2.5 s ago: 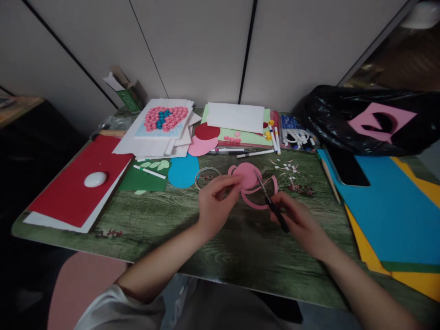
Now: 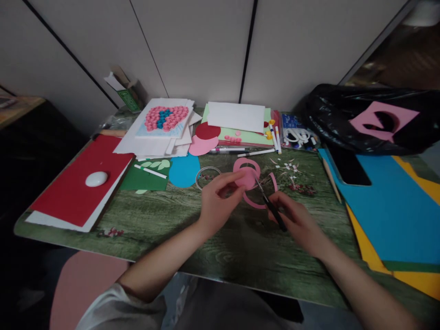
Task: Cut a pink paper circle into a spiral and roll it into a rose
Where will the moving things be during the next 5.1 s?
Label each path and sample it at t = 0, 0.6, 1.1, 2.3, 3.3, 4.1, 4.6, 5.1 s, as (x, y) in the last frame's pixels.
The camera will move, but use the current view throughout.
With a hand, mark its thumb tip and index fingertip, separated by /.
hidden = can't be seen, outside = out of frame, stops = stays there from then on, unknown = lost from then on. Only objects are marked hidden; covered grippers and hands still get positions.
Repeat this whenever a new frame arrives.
left hand: (244, 188)/(246, 173) (242, 185)/(243, 173) (243, 185)/(241, 169) (243, 186)/(243, 170) (243, 185)/(246, 180) (243, 184)/(238, 168) (244, 183)/(239, 170) (244, 184)/(241, 171)

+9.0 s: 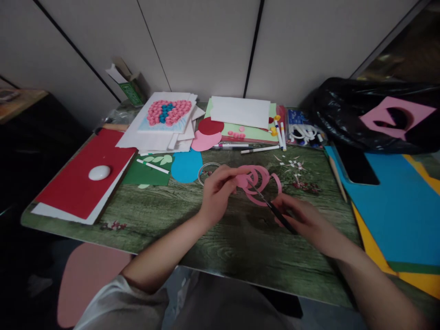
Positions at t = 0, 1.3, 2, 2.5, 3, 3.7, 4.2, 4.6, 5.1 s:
pink paper spiral circle: (250, 180) (252, 180) (253, 180) (255, 180) (256, 182) (260, 188) (260, 178) (259, 176) (261, 182)
black-handled scissors: (274, 209) (276, 206) (280, 205) (279, 206) (281, 208) (297, 218) (307, 202) (319, 173) (327, 186)
left hand: (237, 179)/(249, 171) (245, 178)/(249, 171) (248, 179)/(249, 168) (248, 180)/(250, 175) (246, 180)/(254, 177) (252, 194)/(265, 192) (249, 179)/(252, 176) (247, 175)/(247, 173) (256, 186)/(255, 185)
right hand: (274, 215)/(279, 219) (276, 212)/(279, 217) (280, 211)/(281, 215) (278, 211)/(280, 218) (282, 212)/(284, 219) (299, 223)/(304, 226) (307, 212)/(307, 213) (317, 181)/(323, 182) (328, 193)/(338, 197)

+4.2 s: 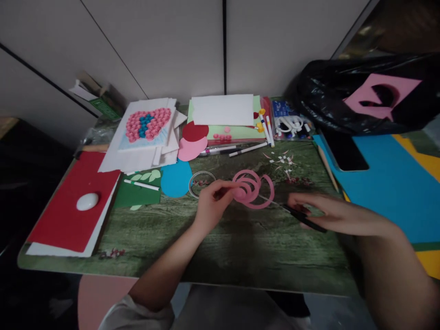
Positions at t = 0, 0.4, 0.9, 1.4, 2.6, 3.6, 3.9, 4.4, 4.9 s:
pink paper spiral circle: (247, 189) (247, 185) (250, 191) (254, 195) (269, 194) (267, 197) (270, 197) (264, 201) (267, 200)
black-handled scissors: (294, 212) (307, 171) (317, 180) (327, 179) stops
left hand: (237, 191)/(240, 187) (235, 186)/(235, 183) (245, 196)/(244, 194) (249, 202)/(249, 199) (252, 206)/(254, 204) (249, 219)/(266, 216) (253, 213)/(256, 214) (254, 208)/(253, 202) (258, 218)/(258, 208)
right hand: (296, 219)/(297, 218) (306, 178)/(313, 177) (318, 187)/(329, 189) (255, 206)/(254, 200) (276, 196)/(272, 195) (281, 200)/(278, 200) (276, 199)/(290, 210) (267, 204)/(261, 203) (269, 200)/(268, 204)

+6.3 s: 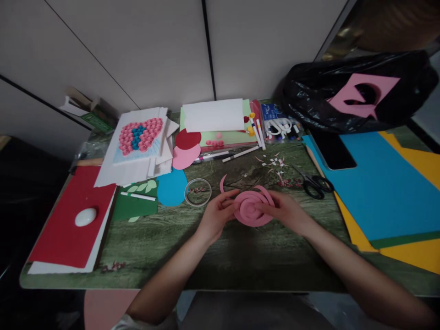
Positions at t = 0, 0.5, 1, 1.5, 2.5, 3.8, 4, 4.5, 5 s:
pink paper spiral circle: (252, 207) (251, 206) (273, 188) (242, 206) (253, 210) (246, 198) stops
thin white tape roll: (198, 192) (198, 192) (198, 192) (198, 192) (198, 192) (198, 192) (197, 191) (216, 188) (229, 194)
left hand: (241, 204)/(239, 192) (242, 204)/(241, 195) (235, 201)/(237, 197) (237, 205)/(239, 196) (247, 215)/(249, 205) (209, 199)/(206, 185) (206, 201)/(209, 188) (219, 200)/(223, 187) (239, 211)/(244, 201)
right hand: (255, 204)/(249, 197) (253, 207)/(250, 192) (277, 195)/(273, 190) (257, 223)/(244, 201) (258, 200)/(252, 199) (266, 191)/(260, 177) (264, 192)/(255, 181) (256, 193)/(248, 183) (251, 209)/(247, 201)

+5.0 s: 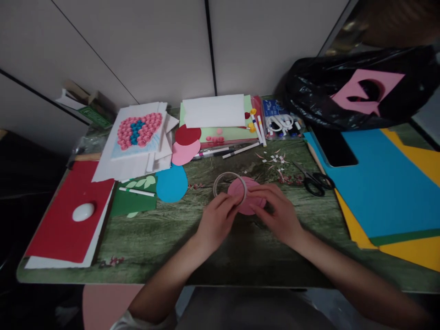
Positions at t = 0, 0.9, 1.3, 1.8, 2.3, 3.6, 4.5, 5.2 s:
thin white tape roll: (230, 190) (229, 191) (230, 192) (234, 194) (237, 194) (198, 175) stops
left hand: (239, 207)/(245, 197) (240, 208)/(245, 200) (240, 210)/(243, 195) (246, 214)/(250, 209) (250, 218)/(248, 209) (241, 213)/(246, 199) stops
right hand: (251, 205)/(247, 197) (259, 200)/(255, 194) (255, 204)/(251, 203) (254, 207)/(256, 209) (256, 205)/(257, 208) (257, 200)/(246, 193) stops

